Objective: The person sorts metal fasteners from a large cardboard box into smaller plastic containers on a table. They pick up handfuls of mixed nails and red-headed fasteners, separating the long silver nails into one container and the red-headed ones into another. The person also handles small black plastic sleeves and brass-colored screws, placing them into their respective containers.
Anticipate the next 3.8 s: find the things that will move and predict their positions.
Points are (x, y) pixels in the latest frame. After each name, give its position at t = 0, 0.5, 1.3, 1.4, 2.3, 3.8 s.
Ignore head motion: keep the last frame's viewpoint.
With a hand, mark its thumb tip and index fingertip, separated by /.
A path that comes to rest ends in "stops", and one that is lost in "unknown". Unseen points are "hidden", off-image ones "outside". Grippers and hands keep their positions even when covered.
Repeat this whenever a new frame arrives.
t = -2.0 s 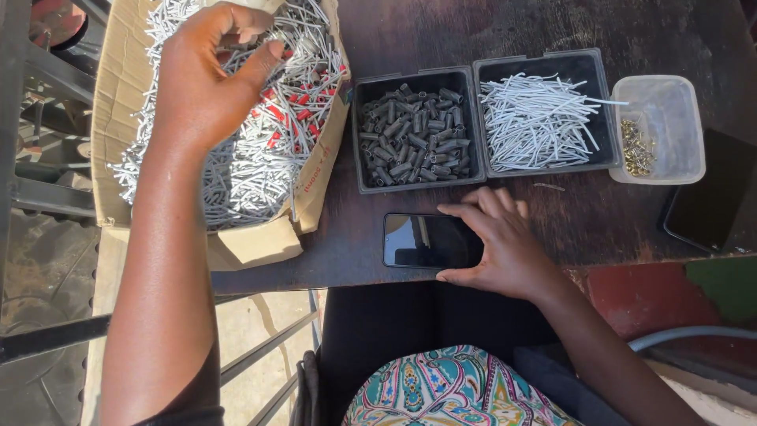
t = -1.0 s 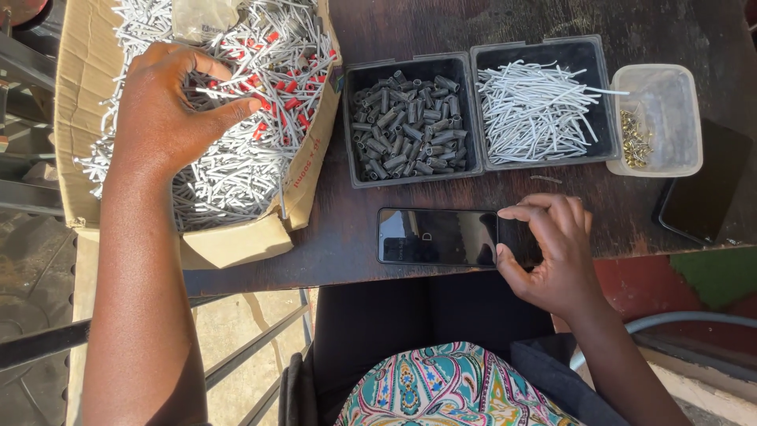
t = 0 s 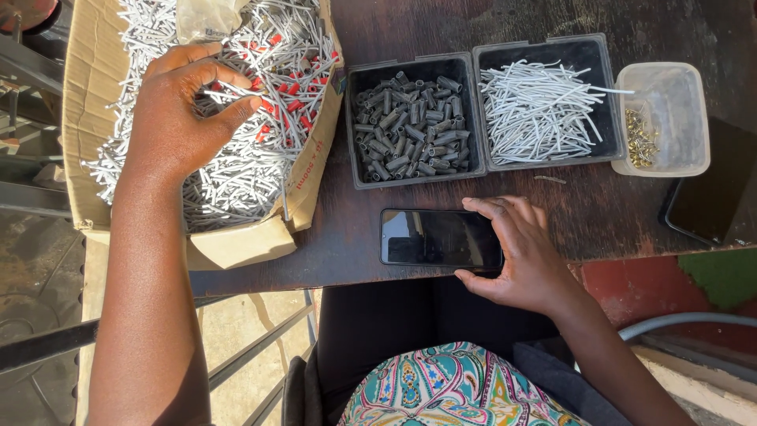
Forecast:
black smartphone: (457, 238) (454, 240) outside outside (680, 30) (680, 30)
clear plastic bag: (211, 17) (211, 17) (211, 17) (211, 17) (211, 17) outside
left hand: (254, 103)/(245, 83) (255, 102)/(243, 90) (249, 97)/(239, 99) (257, 108)/(242, 97) (183, 56)/(180, 46) (217, 32)/outside
right hand: (460, 276)/(464, 205) (457, 274)/(457, 212) (750, 126)/outside outside unknown

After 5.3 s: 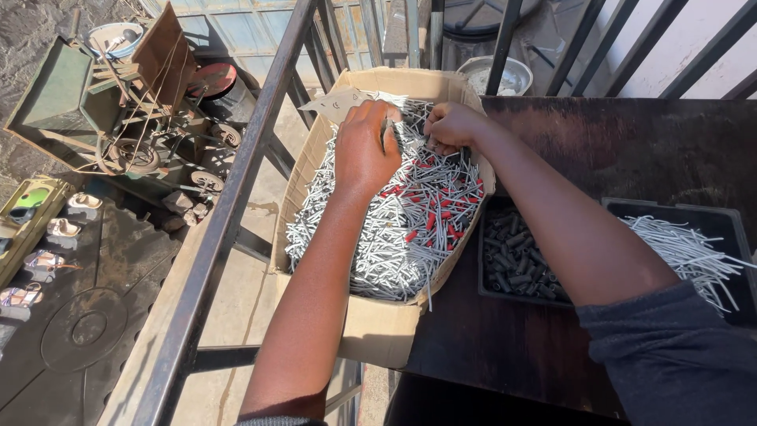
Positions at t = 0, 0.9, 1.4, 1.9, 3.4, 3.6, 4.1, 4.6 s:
clear plastic bag: (337, 105) (353, 109) stops
black plastic sleeve: hidden hidden (429, 132) (536, 122) hidden hidden hidden hidden
handful of black plastic sleeves: (386, 130) (400, 144) (403, 140) (410, 148) (424, 122) (405, 111) (384, 108) (384, 110)
left hand: (389, 134)/(397, 122) (405, 153)/(415, 146) (406, 152)/(414, 142) (412, 153)/(426, 136) (445, 129)/(450, 125) (412, 94)/(416, 90) (381, 76)/(394, 87) (380, 77)/(392, 85)
right hand: (431, 138)/(425, 134) (446, 156)/(443, 157) (425, 142)/(424, 135) (533, 134)/(519, 119) (579, 242)/(564, 223) (535, 153)/(520, 141) (441, 129)/(436, 126) (430, 131)/(416, 110)

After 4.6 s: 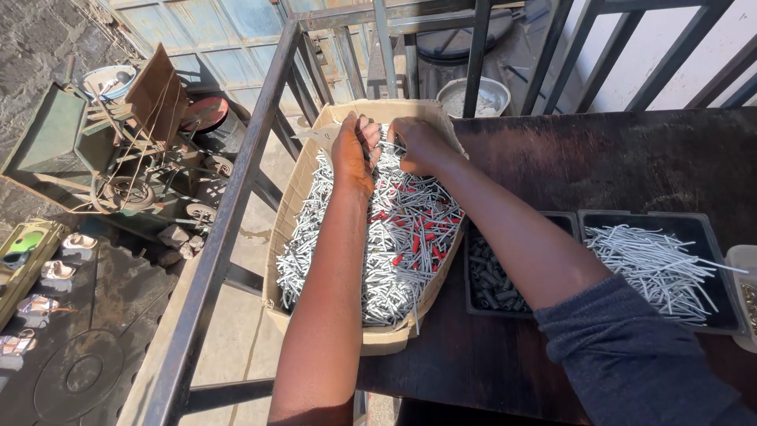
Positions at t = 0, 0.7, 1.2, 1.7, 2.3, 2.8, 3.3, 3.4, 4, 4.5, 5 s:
handful of black plastic sleeves: (362, 140) (390, 151) hidden hidden (374, 160) (405, 181) (443, 190) (495, 205) hidden hidden hidden
few black plastic sleeves: hidden (408, 146) (410, 158) (407, 147) (434, 160) hidden hidden hidden hidden hidden hidden
long silver nail: hidden hidden hidden hidden hidden hidden (597, 199) (619, 236) (644, 293) (736, 266) (691, 308)
left hand: (355, 110)/(368, 116) (383, 159)/(390, 145) (386, 158)/(389, 146) (392, 143)/(389, 140) (371, 137)/(383, 147) (396, 152)/(420, 160) (455, 193)/(464, 178) (497, 213)/(515, 201) (518, 196)/(522, 150) (405, 162)/(419, 140) (403, 148)/(408, 138)
right hand: (407, 156)/(393, 137) (408, 159)/(406, 151) (406, 173)/(403, 166) (403, 159)/(408, 156) (427, 147)/(416, 145) (413, 135)/(406, 136) (598, 194)/(582, 192) (628, 233)/(614, 228) (655, 288)/(639, 281) (736, 273)/(724, 262) (702, 314)/(679, 301)

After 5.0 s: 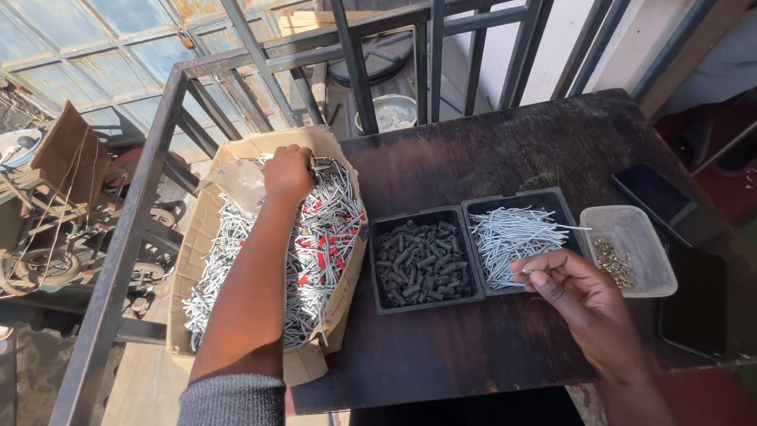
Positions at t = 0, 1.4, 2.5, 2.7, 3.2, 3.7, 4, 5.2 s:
long silver nail: (529, 273) (451, 268) hidden hidden hidden hidden hidden hidden
handful of black plastic sleeves: hidden (294, 181) (278, 182) (275, 181) (290, 193) (292, 189) (283, 187) (303, 208)
left hand: (306, 175)/(310, 165) (296, 189)/(300, 177) (278, 191)/(278, 167) (274, 190)/(277, 168) (286, 198)/(292, 189) (290, 195)/(288, 193) (286, 196)/(286, 198) (319, 222)/(309, 203)
right hand: (536, 277)/(521, 270) (444, 270)/(434, 261) (319, 169)/(318, 168) (318, 171)/(317, 169) (311, 169)/(303, 158) (314, 192)/(311, 192) (301, 192)/(300, 192) (333, 216)/(326, 214)

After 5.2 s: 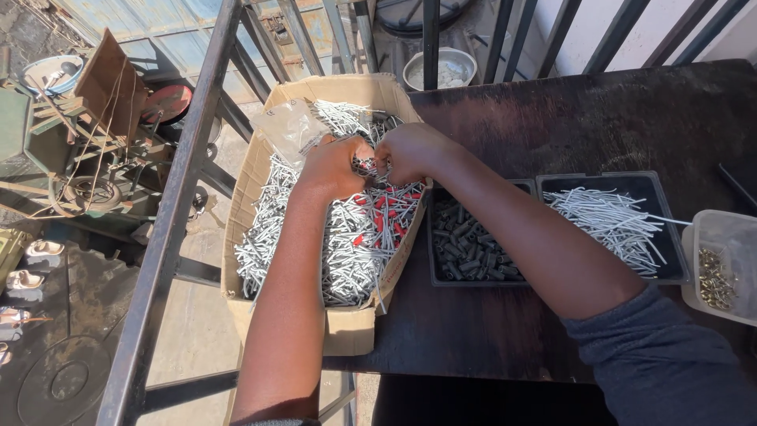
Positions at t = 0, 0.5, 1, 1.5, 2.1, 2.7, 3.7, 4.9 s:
left hand: (376, 183)/(367, 161) (361, 179)/(363, 161) (372, 176)/(370, 170) (373, 178)/(372, 173) (377, 181)/(377, 176) (378, 172)/(380, 167) (367, 169)/(373, 169) (377, 184)/(365, 179)
right hand: (392, 178)/(384, 175) (392, 172)/(387, 173) (392, 162)/(392, 165) (390, 173)/(389, 170) (389, 164)/(388, 166) (399, 158)/(395, 163) (387, 166)/(389, 167) (390, 103)/(385, 99)

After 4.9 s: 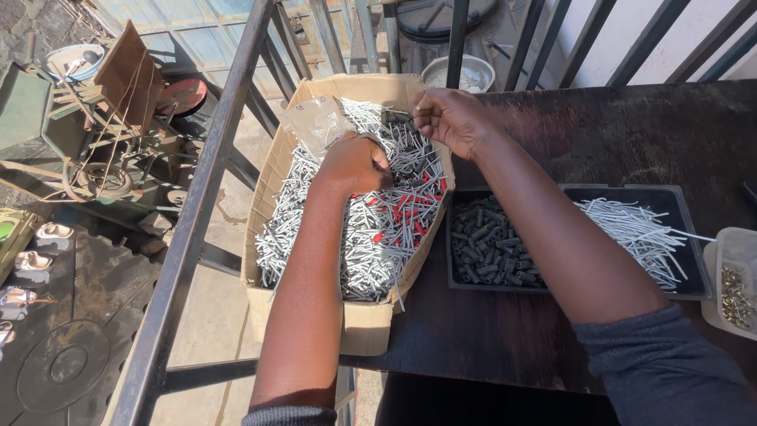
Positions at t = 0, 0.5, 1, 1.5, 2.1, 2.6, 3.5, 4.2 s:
handful of black plastic sleeves: (381, 168) (380, 159) (388, 163) (389, 163) (378, 160) (375, 154) (365, 152) (360, 153)
left hand: (400, 183)/(388, 178) (393, 175)/(391, 165) (400, 179)/(399, 168) (397, 176)/(398, 169) (388, 168)/(389, 167) (382, 168)/(386, 155) (366, 167)/(371, 160) (363, 168)/(364, 158)
right hand: (419, 103)/(414, 99) (416, 123)/(411, 123) (416, 165)/(415, 163) (422, 176)/(422, 172) (423, 173)/(419, 167) (415, 168)/(414, 163) (408, 148)/(409, 148) (397, 170)/(380, 151)

